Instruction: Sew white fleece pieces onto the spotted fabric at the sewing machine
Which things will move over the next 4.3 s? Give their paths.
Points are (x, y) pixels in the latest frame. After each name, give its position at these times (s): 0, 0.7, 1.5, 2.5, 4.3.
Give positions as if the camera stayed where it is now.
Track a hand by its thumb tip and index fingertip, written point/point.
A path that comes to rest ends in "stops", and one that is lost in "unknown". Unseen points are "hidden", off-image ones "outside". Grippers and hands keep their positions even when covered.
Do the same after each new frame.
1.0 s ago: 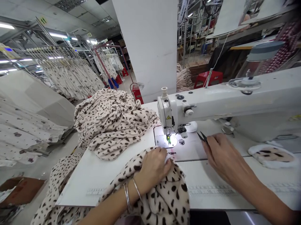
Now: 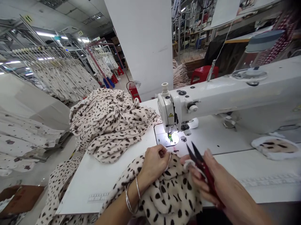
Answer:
red-handled thread snips: (205, 171) (182, 175) (178, 171) (184, 176) (178, 171)
white-edged fleece ear piece: (168, 156) (168, 159) (169, 159) (168, 158) (160, 159)
left hand: (168, 153)/(168, 158) (169, 152)/(167, 158) (169, 151)/(166, 158) (168, 154)/(166, 159) (161, 144)/(161, 152)
right hand: (192, 150)/(186, 167) (176, 155)/(172, 171) (173, 154)/(171, 172) (178, 160)/(178, 172) (169, 152)/(168, 167)

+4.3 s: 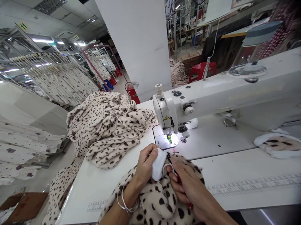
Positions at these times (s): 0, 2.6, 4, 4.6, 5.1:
red-handled thread snips: (177, 177) (174, 172) (221, 132) stops
spotted fleece garment: (158, 197) (155, 196) (152, 193) (151, 196) (146, 187)
white-edged fleece ear piece: (159, 164) (153, 165) (186, 187) (188, 189) (183, 202)
left hand: (158, 148)/(160, 156) (160, 156)/(162, 154) (161, 149)/(163, 158) (148, 161)/(145, 162) (151, 138)/(144, 141)
right hand: (167, 156)/(167, 172) (167, 159)/(167, 175) (177, 174)/(179, 178) (183, 178)/(175, 172) (182, 189)/(171, 175)

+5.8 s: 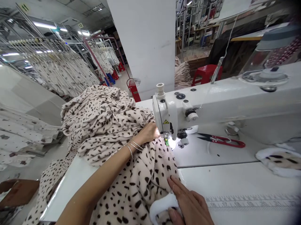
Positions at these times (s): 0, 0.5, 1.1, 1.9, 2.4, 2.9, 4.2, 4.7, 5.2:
spotted fleece garment: (139, 181) (130, 172) (138, 173) (136, 168) (134, 169) (135, 171) (137, 167) stops
white-edged fleece ear piece: (166, 211) (173, 174) (164, 159) (165, 157) (169, 159) (163, 152) (172, 157) (174, 158) (168, 152)
left hand: (160, 134)/(162, 133) (168, 158)/(169, 155) (161, 153)/(162, 155) (162, 150)/(162, 152) (164, 154)/(170, 160) (162, 152)/(166, 154) (170, 160)/(175, 156) (172, 161)/(177, 158) (170, 158)/(174, 157)
right hand: (167, 203)/(164, 182) (175, 160)/(175, 170) (175, 184)/(177, 190) unknown

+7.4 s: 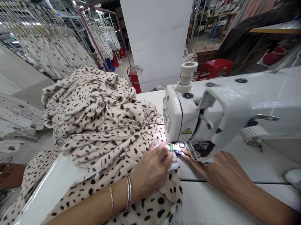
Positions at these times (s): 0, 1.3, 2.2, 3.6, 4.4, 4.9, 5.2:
red-handled thread snips: (189, 156) (190, 159) (192, 157) (200, 195) (188, 154) (192, 147) (194, 143)
spotted fleece garment: (132, 178) (129, 178) (127, 177) (129, 180) (128, 179) (122, 174) (120, 176)
white-edged fleece ear piece: (169, 157) (165, 154) (162, 151) (160, 146) (160, 146) (160, 137) (160, 138)
left hand: (166, 161)/(173, 162) (173, 167)/(179, 163) (176, 164)/(177, 160) (172, 162)/(175, 156) (175, 171)/(177, 157) (167, 162)/(170, 159) (167, 162)/(170, 161)
right hand: (188, 153)/(189, 157) (191, 156)/(200, 166) (190, 155)/(201, 165) (190, 198)/(181, 177) (190, 154)/(196, 163) (205, 142)/(206, 148) (201, 145)/(196, 143)

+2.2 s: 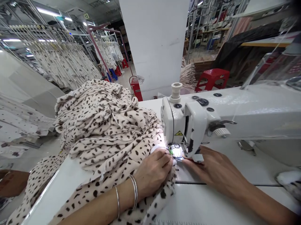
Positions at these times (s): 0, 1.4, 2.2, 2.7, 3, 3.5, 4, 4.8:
red-handled thread snips: (189, 160) (196, 194) (185, 157) (189, 150) (192, 147) (195, 141) (199, 144) (214, 154)
spotted fleece garment: (129, 178) (131, 181) (131, 179) (125, 176) (123, 177) (119, 182) (112, 222) outside
white-edged fleece ear piece: (162, 154) (160, 149) (160, 150) (160, 141) (160, 142) (160, 142) (161, 181) (122, 189)
left hand: (174, 166)/(176, 162) (171, 165)/(174, 158) (174, 173)/(175, 160) (166, 165)/(170, 162) (166, 165)/(170, 163) (163, 167)/(170, 153) (155, 184)/(164, 174) (115, 221)/outside
right hand: (187, 157)/(198, 167) (188, 197)/(179, 179) (187, 157)/(194, 165) (201, 146)/(203, 152) (198, 149)/(194, 147) (200, 145)/(193, 140) (200, 145)/(194, 139) outside

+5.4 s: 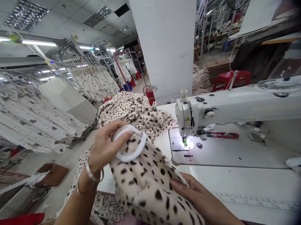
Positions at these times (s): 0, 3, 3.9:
spotted fleece garment: (150, 184) (168, 161) (167, 158)
white-edged fleece ear piece: (130, 143) (166, 133) (166, 133)
left hand: (131, 129)/(130, 129) (185, 188)/(202, 196) (185, 145)/(183, 149)
right hand: (173, 175)/(167, 173) (203, 125)/(204, 119) (189, 153)/(189, 157)

